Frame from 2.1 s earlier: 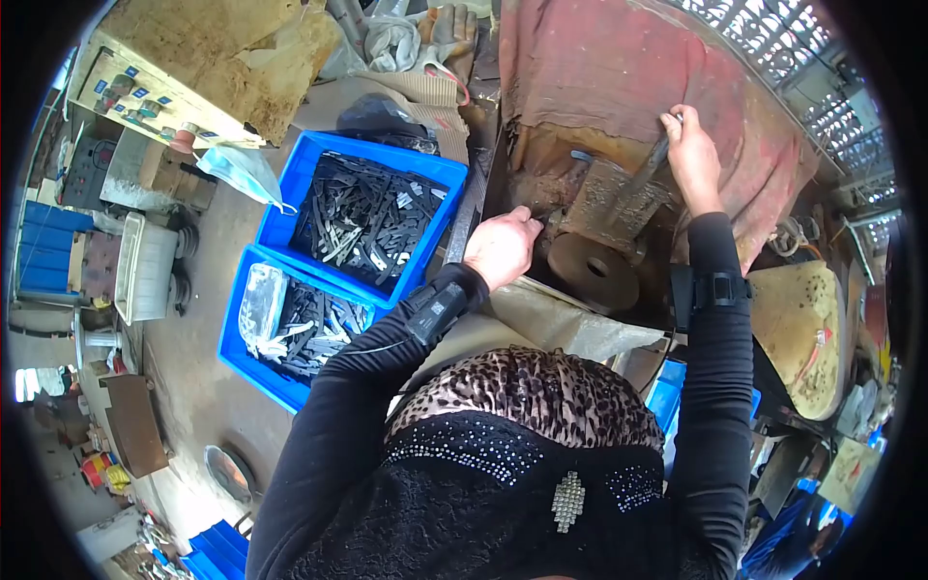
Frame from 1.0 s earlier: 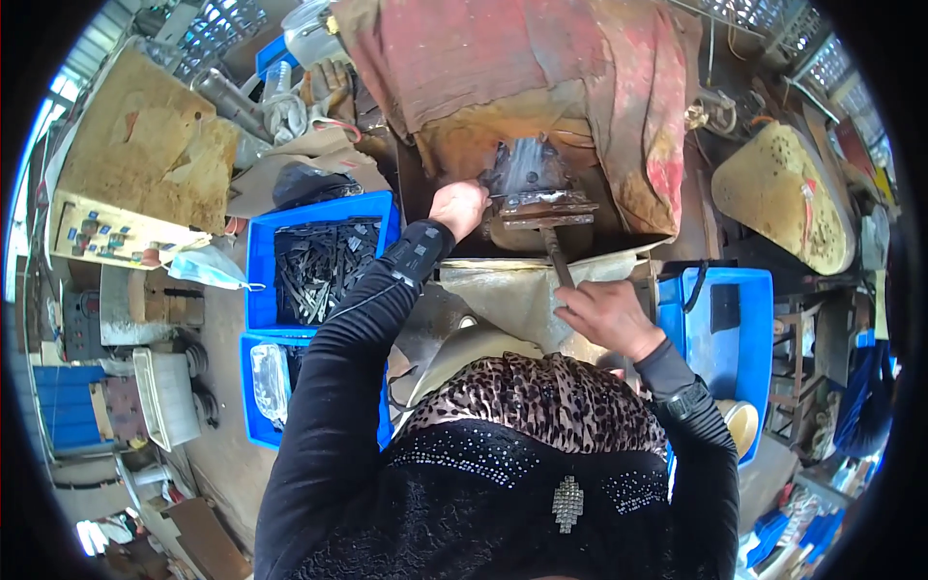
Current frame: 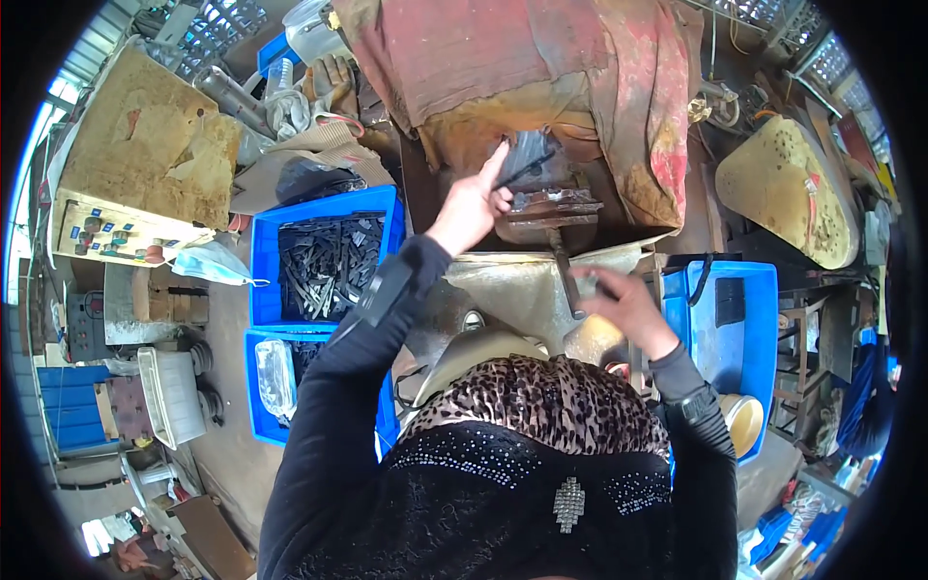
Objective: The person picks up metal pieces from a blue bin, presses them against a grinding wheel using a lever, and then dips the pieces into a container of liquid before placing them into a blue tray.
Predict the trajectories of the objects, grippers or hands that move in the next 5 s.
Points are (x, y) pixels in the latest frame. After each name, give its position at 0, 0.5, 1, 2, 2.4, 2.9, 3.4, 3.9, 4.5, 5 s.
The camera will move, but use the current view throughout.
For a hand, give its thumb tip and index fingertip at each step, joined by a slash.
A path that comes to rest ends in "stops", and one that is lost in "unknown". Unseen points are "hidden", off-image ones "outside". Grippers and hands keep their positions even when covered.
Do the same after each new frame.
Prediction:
hinged metal clamp with lever handle: (555, 235) (557, 237) (555, 236) (548, 216) (549, 159) (567, 143) stops
dark flat metal blade: (597, 289) (570, 321) (569, 323) (582, 286) (582, 66) (590, 26) (612, 113) (631, 192) (611, 191) (602, 195)
dark flat metal blade: (525, 168) (536, 190) (535, 190) (522, 177) hidden hidden hidden hidden hidden hidden
dark flat metal blade: hidden hidden hidden hidden hidden hidden hidden (348, 218) (500, 192) (498, 196)
left hand: (505, 191)/(518, 164) (508, 198)/(521, 190) (503, 200)/(516, 190) (481, 196)/(498, 177) (327, 254)/(327, 242) (323, 312)/(325, 305) (339, 303)/(332, 294) (349, 239)/(344, 212) (483, 230)/(499, 216) (481, 229)/(491, 218)
right hand: (590, 288)/(584, 265) (578, 331)/(565, 304) (579, 330)/(565, 304) (588, 285)/(574, 260) (574, 80)/(571, 70) (580, 37)/(577, 32) (604, 126)/(601, 118) (622, 195)/(623, 188) (613, 205)/(612, 204) (607, 205)/(610, 205)

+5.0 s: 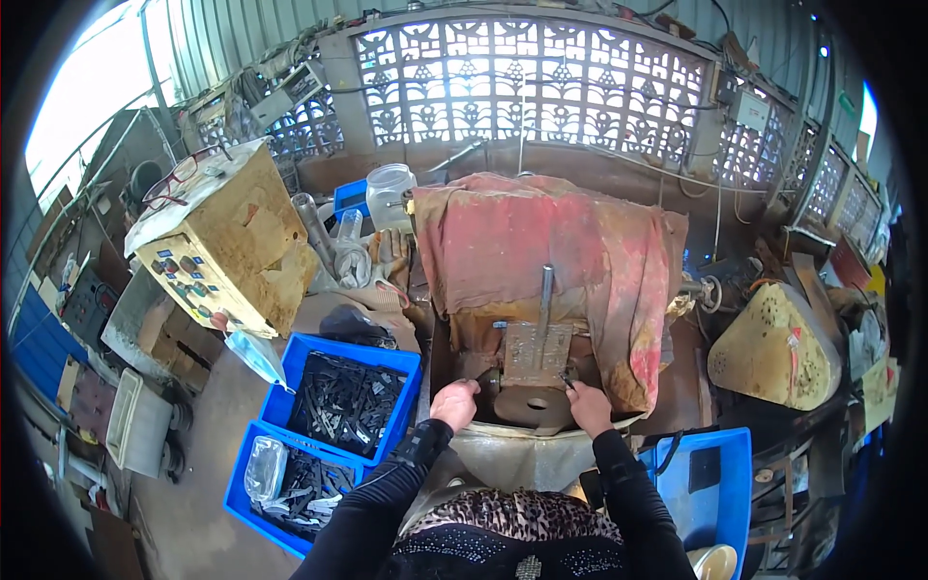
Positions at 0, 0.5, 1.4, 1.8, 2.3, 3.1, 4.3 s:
dark flat metal blade: (567, 383) (569, 383) (568, 384) (568, 384) (569, 383) (570, 373) (554, 254)
right hand: (569, 391)/(573, 391) (570, 392)/(575, 394) (570, 395)/(575, 395) (569, 395)/(575, 396) (570, 392)/(576, 395) (573, 383)/(580, 386) (547, 262)/(556, 252)

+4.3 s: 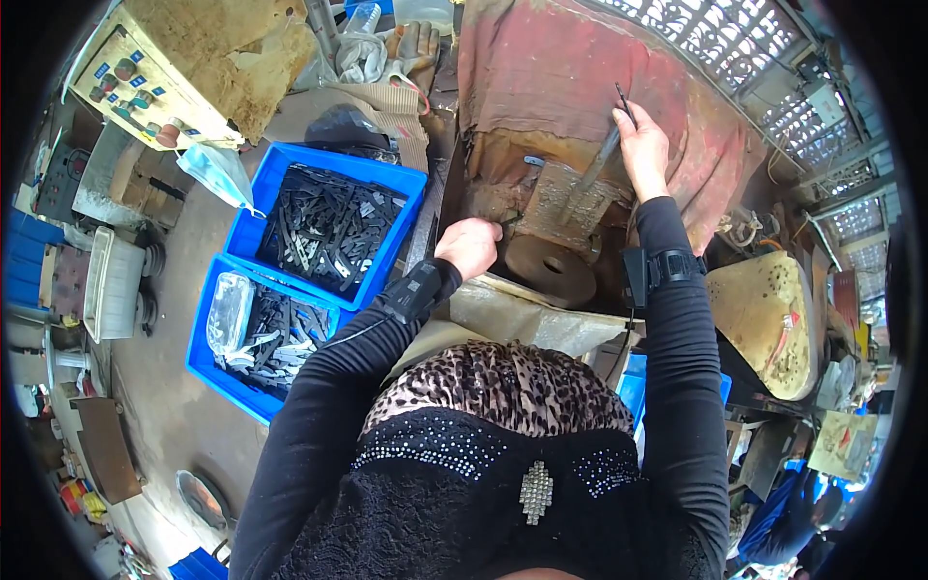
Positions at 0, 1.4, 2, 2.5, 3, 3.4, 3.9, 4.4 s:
hinged metal clamp with lever handle: (580, 191) (584, 192) (583, 191) (593, 207) (607, 296) (607, 318) stops
dark flat metal blade: (626, 107) (622, 113) (622, 109) (629, 165) (560, 355) (578, 354) (620, 264) (568, 353)
dark flat metal blade: (509, 222) (505, 237) (506, 233) (516, 192) (523, 215) (531, 215) (536, 220) (541, 224)
left hand: (488, 243)/(494, 241) (485, 258)/(489, 256) (482, 251)/(493, 248) (491, 213)/(507, 203) (485, 216)/(484, 219) (497, 233)/(488, 236) (565, 295)/(565, 290) (502, 222)/(530, 215)
right hand: (617, 113)/(627, 106) (615, 120)/(618, 115) (614, 118)/(616, 114) (621, 176)/(622, 169) (556, 363)/(561, 348) (566, 355)/(568, 339) (602, 266)/(593, 259) (560, 353)/(563, 338)

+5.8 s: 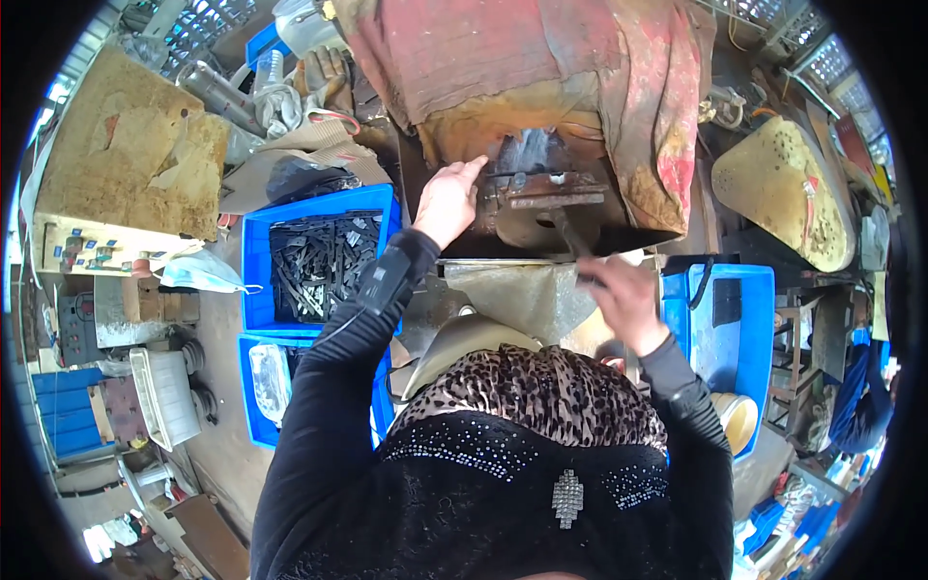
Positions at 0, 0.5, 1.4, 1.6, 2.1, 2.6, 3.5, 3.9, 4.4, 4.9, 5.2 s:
hinged metal clamp with lever handle: (558, 217) (549, 140) stops
dark flat metal blade: (592, 278) (571, 48) (561, 101) (536, 162) (530, 186) (597, 179) (594, 181) (593, 182) (592, 187) (576, 191) (575, 189)
dark flat metal blade: hidden hidden hidden hidden hidden hidden hidden (308, 219) (326, 243) (475, 180) (497, 194)
left hand: (474, 197)/(494, 173) (468, 220)/(476, 202) (487, 201)/(488, 192) (514, 190)/(515, 185) (485, 202)/(487, 200) (322, 279)/(324, 279) (315, 267)/(316, 269) (313, 242)/(314, 246) (329, 263)/(329, 262) (455, 202)/(459, 185) (480, 219)/(480, 212)
right hand: (584, 288)/(584, 270) (561, 61)/(558, 57) (564, 119)/(564, 129) (542, 176)/(538, 186) (533, 202)/(526, 207) (589, 194)/(585, 193) unknown

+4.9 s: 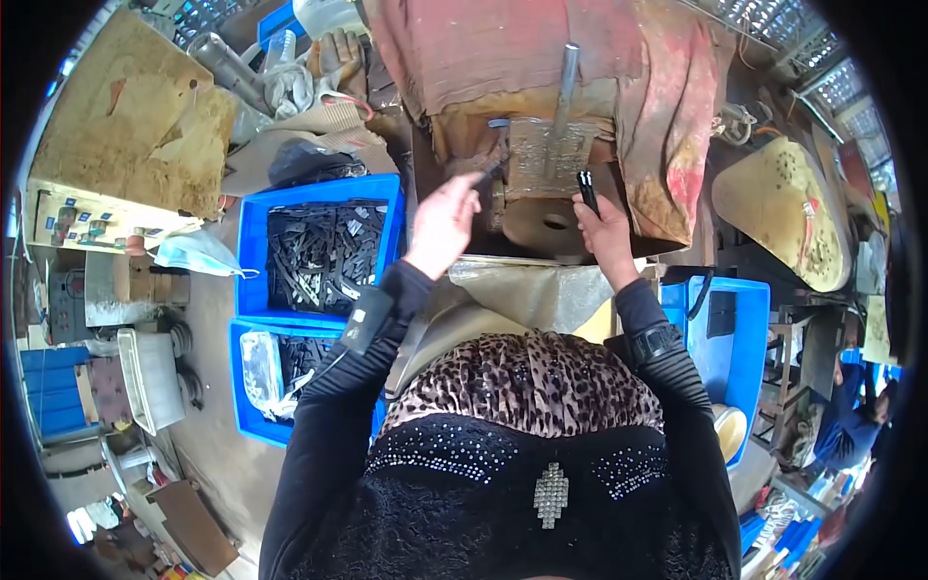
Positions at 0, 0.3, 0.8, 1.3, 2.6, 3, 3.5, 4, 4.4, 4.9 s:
dark flat metal blade: (587, 194) (587, 192) (576, 194) (573, 196) (578, 192) (625, 65) (575, 45) (569, 41) stops
dark flat metal blade: (489, 177) (508, 192) (504, 197) (502, 196) (505, 198) stops
left hand: (466, 198)/(472, 181) (489, 216)/(489, 209) (484, 217)/(482, 212) (485, 215)/(482, 210) (487, 217)/(484, 211) (485, 219)/(487, 214) (491, 218)/(489, 216) (486, 227)/(488, 222) stops
right hand: (579, 205)/(574, 199) (577, 205)/(571, 199) (567, 207)/(563, 208) (565, 209)/(562, 208) (569, 199)/(569, 205) (609, 76)/(611, 74) (566, 55)/(577, 43) (562, 54)/(577, 47) (562, 54)/(571, 47) (563, 54)/(568, 46)

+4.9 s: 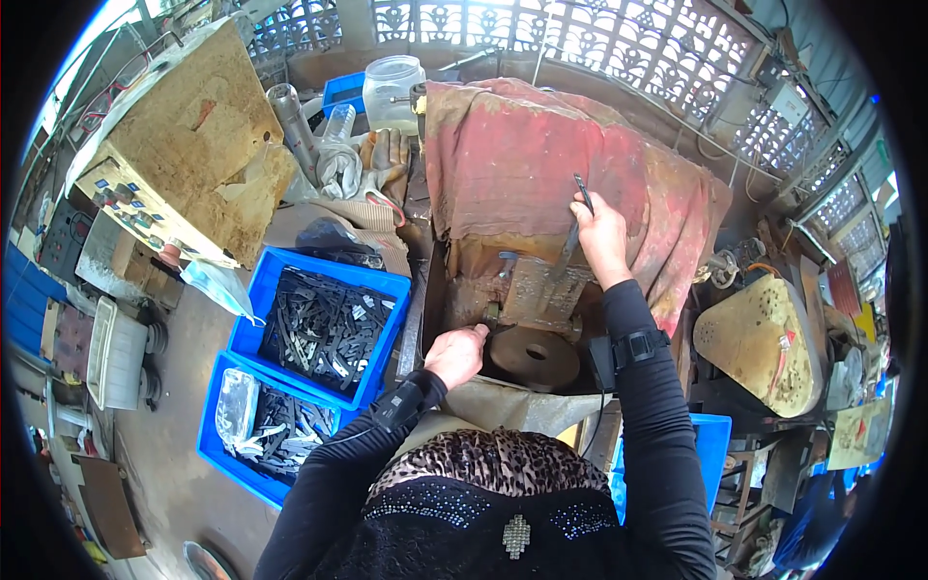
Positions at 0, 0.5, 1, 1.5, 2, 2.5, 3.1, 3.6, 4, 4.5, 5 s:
hinged metal clamp with lever handle: (557, 277) (556, 280) (554, 306) (558, 373) (552, 390) (552, 390) (551, 377) (546, 376) (559, 323) (561, 284) (554, 281)
dark flat metal blade: (584, 194) (584, 194) (601, 264) (552, 438) (610, 390) (604, 344) (557, 434) (549, 448) (597, 306) (597, 198) (618, 256)
dark flat metal blade: hidden hidden hidden (549, 325) (549, 325) (566, 338) hidden hidden hidden hidden hidden
dark flat metal blade: (497, 329) (499, 328) (483, 274) (518, 305) (529, 303) (530, 312) (532, 323) (530, 322) (541, 292) hidden hidden
left hand: (476, 345)/(479, 343) (477, 346)/(480, 338) (467, 313)/(486, 291) (499, 315)/(498, 316) (499, 325)/(489, 330) (530, 365)/(553, 345) (496, 323)/(524, 318) (490, 326)/(511, 318) (468, 335)/(479, 326) (469, 337)/(477, 329) (474, 343)/(481, 336)
right hand: (576, 207)/(582, 199) (575, 206)/(580, 200) (586, 277)/(587, 273) (548, 442)/(552, 430) (585, 411)/(585, 398) (597, 342)/(590, 338) (540, 450)/(540, 425) (533, 455)/(539, 437) (576, 320)/(580, 307) (582, 200)/(573, 208) (613, 270)/(604, 260)

